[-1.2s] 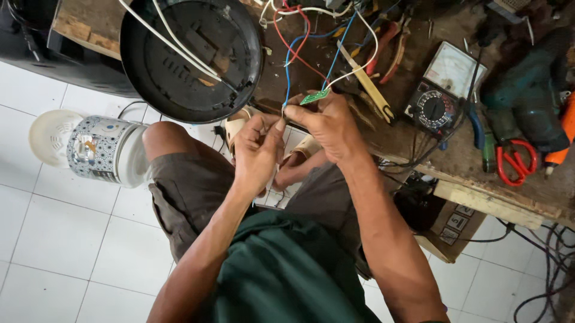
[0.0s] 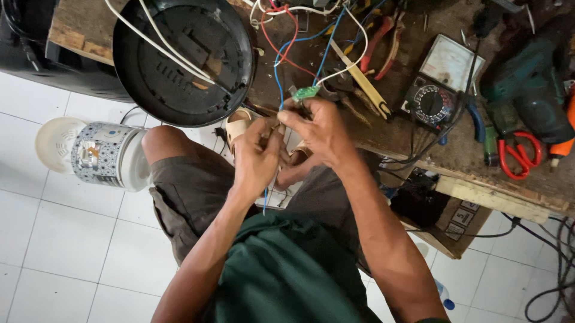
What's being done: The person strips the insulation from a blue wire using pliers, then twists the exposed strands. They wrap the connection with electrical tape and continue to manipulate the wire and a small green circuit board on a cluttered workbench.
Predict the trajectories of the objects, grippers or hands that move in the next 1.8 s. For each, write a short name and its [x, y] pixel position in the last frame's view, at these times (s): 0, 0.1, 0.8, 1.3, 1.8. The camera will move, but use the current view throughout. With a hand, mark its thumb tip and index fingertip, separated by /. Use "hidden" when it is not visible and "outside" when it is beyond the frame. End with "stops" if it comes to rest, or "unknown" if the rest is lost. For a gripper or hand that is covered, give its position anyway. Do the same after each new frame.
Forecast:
blue appliance wire: [276, 65] [275, 66] [287, 63] [291, 69] [295, 69]
short blue wire piece: [270, 178] [272, 178] [285, 177] stops
left hand: [284, 130]/[285, 136] [283, 128]/[286, 133] [294, 124]/[297, 127] stops
right hand: [285, 111]/[286, 117] [301, 107]/[298, 117] [304, 114]/[307, 118] stops

